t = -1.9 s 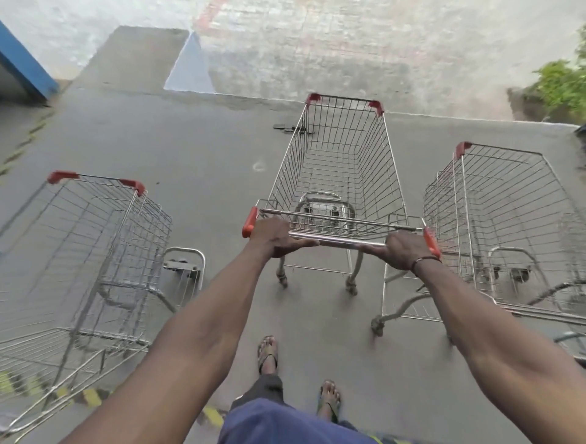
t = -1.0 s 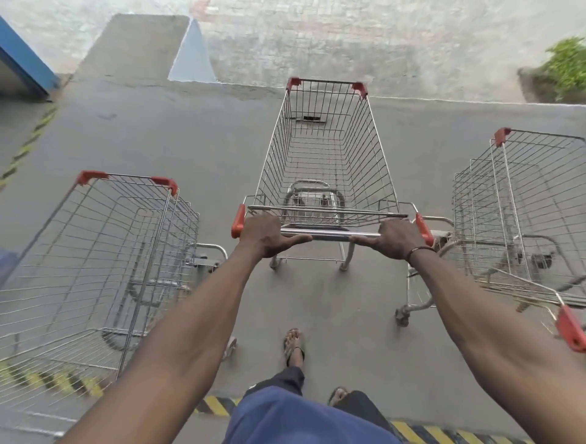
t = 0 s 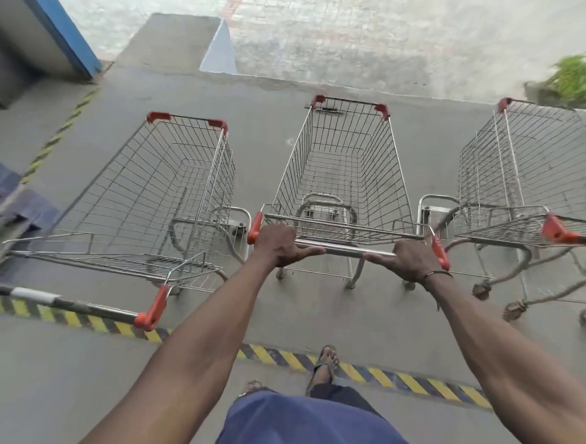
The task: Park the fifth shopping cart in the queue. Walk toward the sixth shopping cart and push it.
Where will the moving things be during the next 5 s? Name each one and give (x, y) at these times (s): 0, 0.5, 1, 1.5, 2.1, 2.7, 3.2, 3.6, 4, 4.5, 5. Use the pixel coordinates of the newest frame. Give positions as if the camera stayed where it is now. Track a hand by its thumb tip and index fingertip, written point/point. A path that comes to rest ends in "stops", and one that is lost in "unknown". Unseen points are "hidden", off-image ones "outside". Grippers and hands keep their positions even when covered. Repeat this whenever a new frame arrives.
wire shopping cart with two red front corners: (341, 183) (321, 198) (306, 206) (305, 211) (305, 211) (279, 214) stops
wire shopping cart with one red front corner and chrome handle: (524, 179) (524, 179) (524, 179) (524, 179) (524, 179) (524, 179) (524, 179) (512, 183) (495, 182) (482, 171) (452, 145)
left hand: (325, 250)/(282, 252) (285, 296)/(243, 294) (270, 322)/(228, 322) (268, 333)/(240, 315) (304, 325)/(269, 310) (571, 330)/(523, 317) outside outside outside outside/(577, 227) (567, 165)/(512, 173)
right hand: (365, 256)/(406, 267) (331, 297)/(375, 309) (320, 322)/(365, 327) (317, 333)/(364, 336) (350, 322)/(379, 322) outside outside outside outside outside outside

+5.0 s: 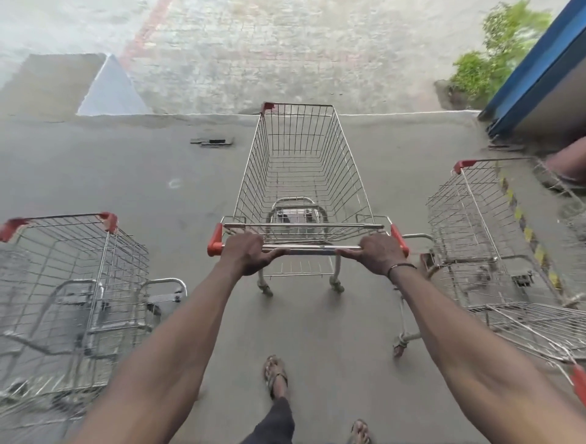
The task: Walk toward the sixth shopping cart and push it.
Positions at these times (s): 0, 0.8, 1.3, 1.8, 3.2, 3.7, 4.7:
wire shopping cart with one red front corner and chrome handle: (299, 183) (247, 193) (243, 233) (249, 265) (230, 296) (228, 304) (236, 298)
left hand: (291, 251)/(254, 258) (220, 276)/(182, 289) (206, 373)/(163, 384) outside outside outside outside
right hand: (335, 249)/(372, 262) (265, 268)/(311, 277) (265, 360)/(316, 360) outside/(316, 442) outside outside outside

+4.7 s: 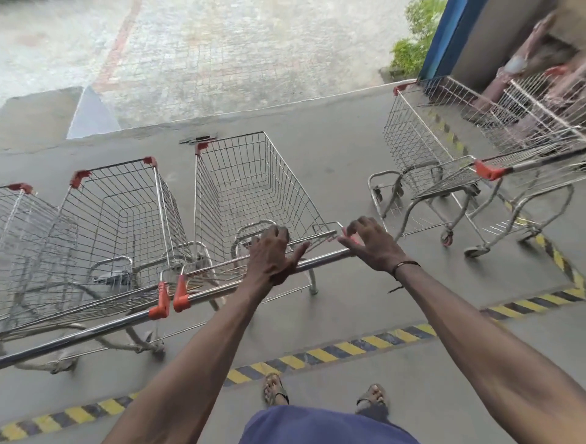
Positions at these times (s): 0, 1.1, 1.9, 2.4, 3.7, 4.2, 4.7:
wire shopping cart with one red front corner and worn grey handle: (451, 142) (453, 138) (424, 149) (412, 140) (333, 126) (327, 145) (333, 163)
left hand: (307, 241)/(287, 243) (551, 151)/(525, 156) (551, 157)/(502, 170) (516, 151)/(489, 165) (385, 121)/(363, 128) (393, 149)/(368, 159) (416, 182)/(388, 200)
right hand: (339, 239)/(350, 239) (584, 159)/outside (572, 149)/(571, 156) (544, 144)/(562, 145) (406, 118)/(426, 118) (414, 143)/(437, 139) (434, 175)/(459, 169)

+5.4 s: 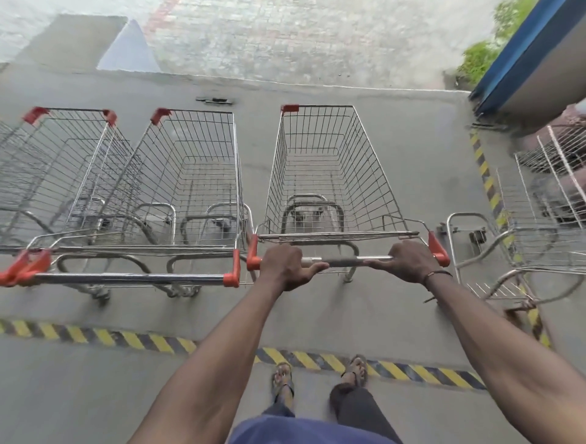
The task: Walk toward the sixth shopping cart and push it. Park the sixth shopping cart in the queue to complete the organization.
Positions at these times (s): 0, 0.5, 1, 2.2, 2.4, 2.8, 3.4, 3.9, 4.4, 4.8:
wire shopping cart with one red front corner and worn grey handle: (325, 186) (325, 195) (326, 193) outside stops
wire shopping cart with one red front corner and orange-red handle ends: (545, 215) (545, 215) (545, 215) (545, 215) (545, 215) (545, 215) outside outside outside outside
left hand: (327, 264)/(292, 269) (333, 279)/(296, 286) (334, 275)/(298, 286) (528, 298)/(501, 286) outside outside outside outside outside outside
right hand: (366, 262)/(407, 267) (371, 275)/(411, 279) (373, 271)/(413, 274) outside outside outside outside outside outside outside

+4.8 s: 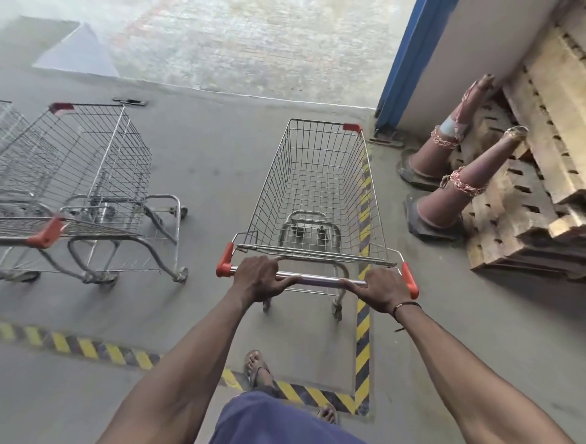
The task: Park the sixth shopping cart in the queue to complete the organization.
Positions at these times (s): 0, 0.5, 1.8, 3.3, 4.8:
wire shopping cart with one red front corner and orange-red handle ends: (319, 197) (302, 166) (252, 97) (206, 159) (204, 178)
left hand: (299, 276)/(266, 280) (279, 221)/(249, 227) (235, 114)/(212, 124) (155, 208)/(145, 211) (133, 241)/(103, 251)
right hand: (342, 283)/(376, 295) (312, 222)/(346, 238) (261, 115)/(286, 122) (187, 206)/(227, 217) (169, 240)/(213, 253)

